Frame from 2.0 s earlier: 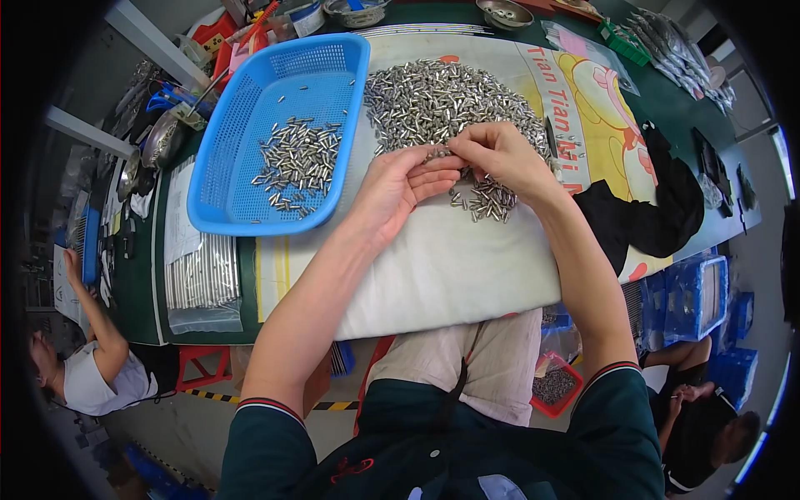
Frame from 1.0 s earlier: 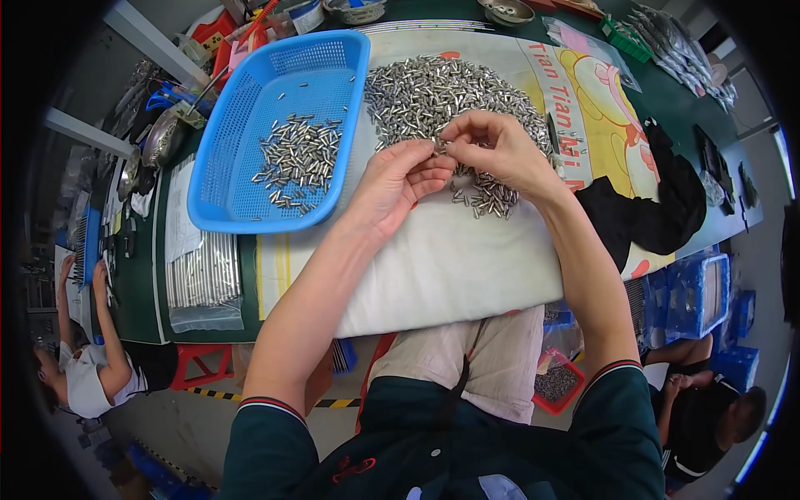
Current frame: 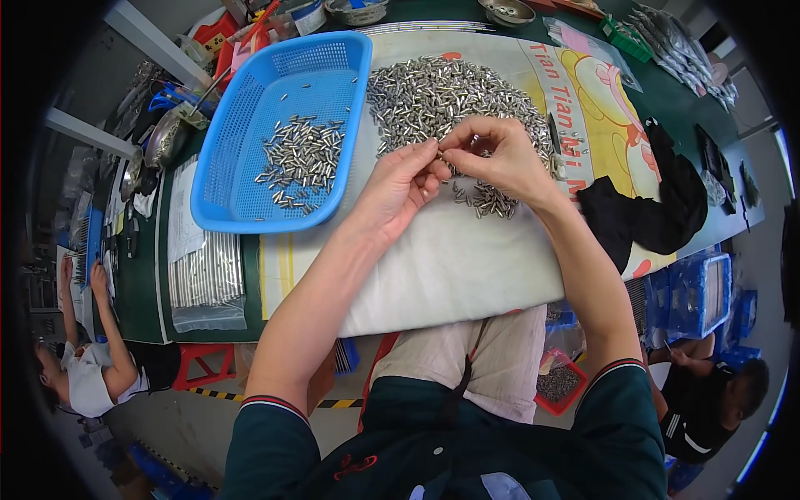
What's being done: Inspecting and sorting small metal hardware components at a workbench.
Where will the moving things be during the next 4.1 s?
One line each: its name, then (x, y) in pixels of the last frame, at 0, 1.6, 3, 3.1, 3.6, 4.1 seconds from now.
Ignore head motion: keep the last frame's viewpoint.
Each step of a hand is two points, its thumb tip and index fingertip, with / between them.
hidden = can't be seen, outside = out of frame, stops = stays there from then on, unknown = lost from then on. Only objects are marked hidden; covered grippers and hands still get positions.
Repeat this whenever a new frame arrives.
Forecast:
bunch of small silver metal sleeves: (439, 152) (444, 159) (370, 108) (283, 105) hidden hidden
left hand: (427, 140)/(440, 154) (440, 153)/(457, 157) (366, 121)/(378, 106) (292, 107)/(290, 85) (399, 189)/(400, 154) (436, 183)/(439, 172)
right hand: (449, 155)/(443, 150) (463, 127)/(460, 123) (459, 138)/(455, 134) (454, 157)/(453, 154) (467, 149)/(471, 143) (469, 140)/(468, 132)

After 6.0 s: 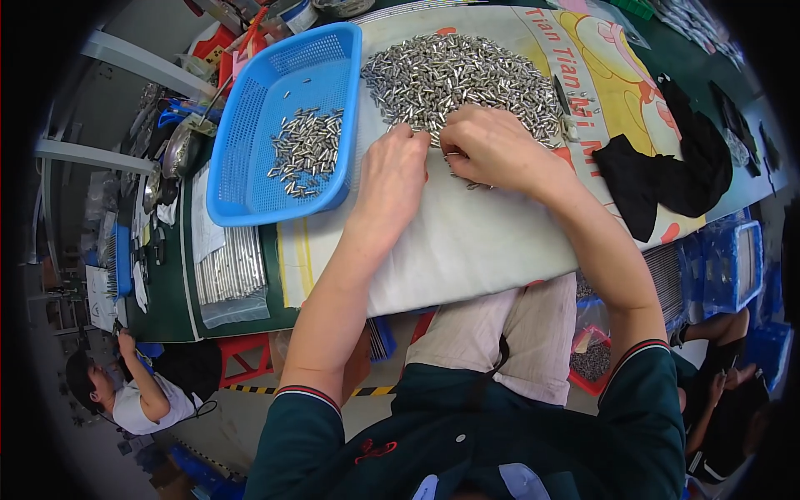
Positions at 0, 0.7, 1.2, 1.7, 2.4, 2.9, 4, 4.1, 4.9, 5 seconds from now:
bunch of small silver metal sleeves: hidden hidden hidden (433, 139) (421, 108) (421, 110) (429, 109) (432, 110) (439, 117) (439, 119)
left hand: (411, 157)/(417, 150) (427, 150)/(431, 140) (416, 152)/(419, 147) (416, 157)/(419, 152) (417, 115)/(419, 105) (416, 116)/(417, 106) (417, 116)/(426, 107) (418, 117)/(430, 113) (427, 119)/(443, 121) (423, 118)/(444, 122)
right hand: (456, 155)/(455, 149) (453, 154)/(454, 149) (450, 149)/(452, 150) (453, 147)/(458, 143) (436, 116)/(433, 107) (433, 120)/(431, 109) (437, 118)/(439, 110) (439, 120)/(442, 114) (439, 126)/(452, 127) (440, 125)/(457, 129)

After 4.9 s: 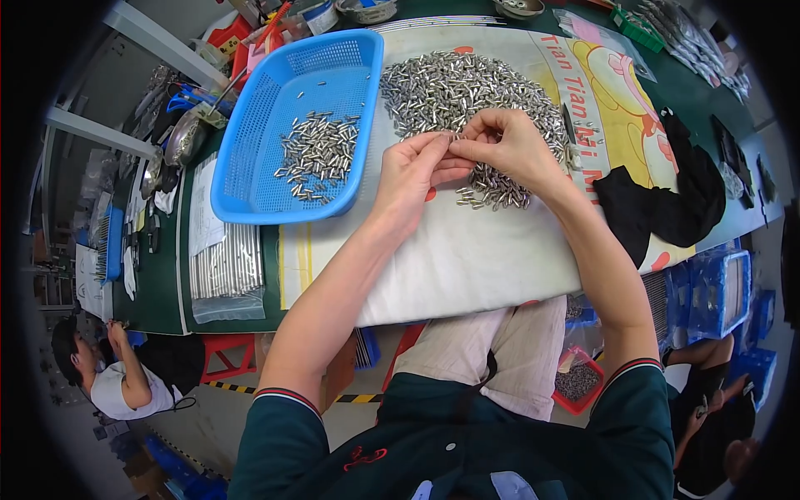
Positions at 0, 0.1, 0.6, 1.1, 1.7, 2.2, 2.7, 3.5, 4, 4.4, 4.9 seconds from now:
bunch of small silver metal sleeves: (454, 136) (454, 138) (457, 147) (456, 147) (455, 149) (458, 149) (458, 150) (453, 151) (449, 153) stops
left hand: (442, 137)/(456, 140) (439, 136)/(458, 141) (443, 141)/(456, 149) (439, 143)/(455, 148) (442, 142)/(461, 148) (441, 145)/(461, 150) (441, 146)/(460, 150) (435, 145)/(460, 151) (432, 146)/(461, 152) (430, 146)/(466, 154) (435, 149)/(475, 159)
right hand: (453, 145)/(464, 147) (454, 144)/(469, 149) (463, 143)/(471, 155) (468, 138)/(460, 132) (456, 139)/(461, 146) (457, 136)/(463, 146) (456, 139)/(457, 144) (462, 141)/(458, 145) (458, 143)/(455, 143) (458, 142)/(457, 140) (453, 149)/(455, 145)

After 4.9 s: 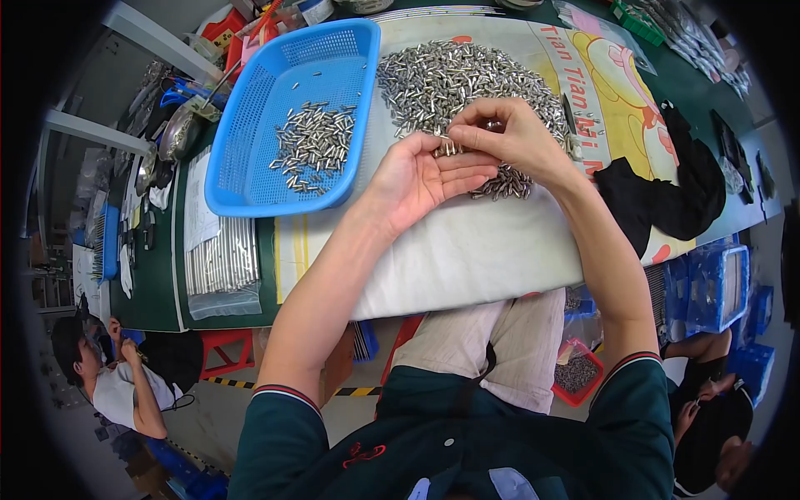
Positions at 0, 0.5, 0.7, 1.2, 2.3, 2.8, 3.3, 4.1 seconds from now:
small silver metal sleeve: hidden hidden hidden (456, 124) (535, 71) hidden hidden hidden
left hand: (433, 139)/(474, 149) (436, 138)/(474, 149) (434, 134)/(470, 144) (446, 133)/(458, 142) (431, 128)/(453, 141) (421, 124)/(464, 126) (406, 113)/(457, 118) (448, 132)/(462, 142)
right hand: (452, 138)/(454, 135) (449, 153)/(446, 144) (451, 143)/(452, 139) (458, 122)/(456, 131) (536, 78)/(540, 82) (523, 88)/(521, 80) (454, 156)/(451, 148) (462, 118)/(462, 133)

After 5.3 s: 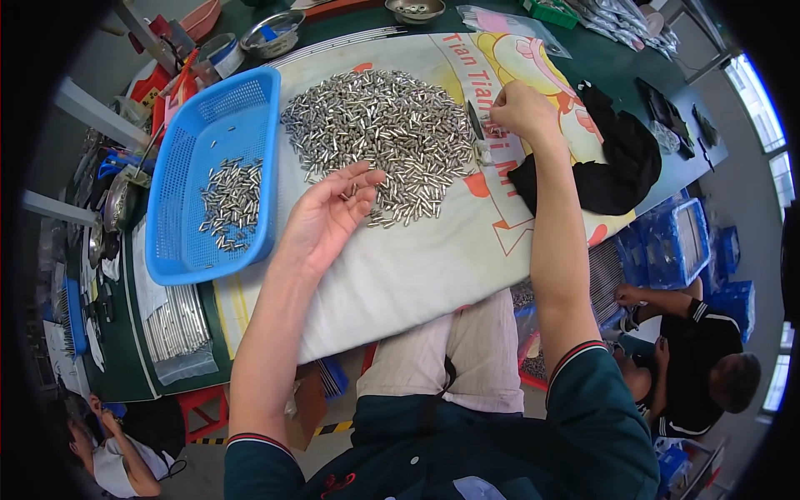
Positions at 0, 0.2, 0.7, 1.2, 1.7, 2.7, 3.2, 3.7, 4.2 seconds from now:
left hand: (342, 177)/(362, 165) (332, 173)/(360, 166) (329, 172)/(367, 164) (338, 171)/(370, 174) (340, 172)/(366, 178) (337, 169)/(367, 174) (338, 171)/(366, 173) (222, 155)/(222, 138) (359, 221)/(354, 207)
right hand: (491, 110)/(499, 107) (479, 92)/(484, 91) (390, 123)/(392, 120) (359, 180)/(363, 170) (361, 180)/(361, 171) (364, 169)/(363, 166) (357, 172)/(359, 166) (376, 143)/(382, 142) (379, 206)/(379, 201)

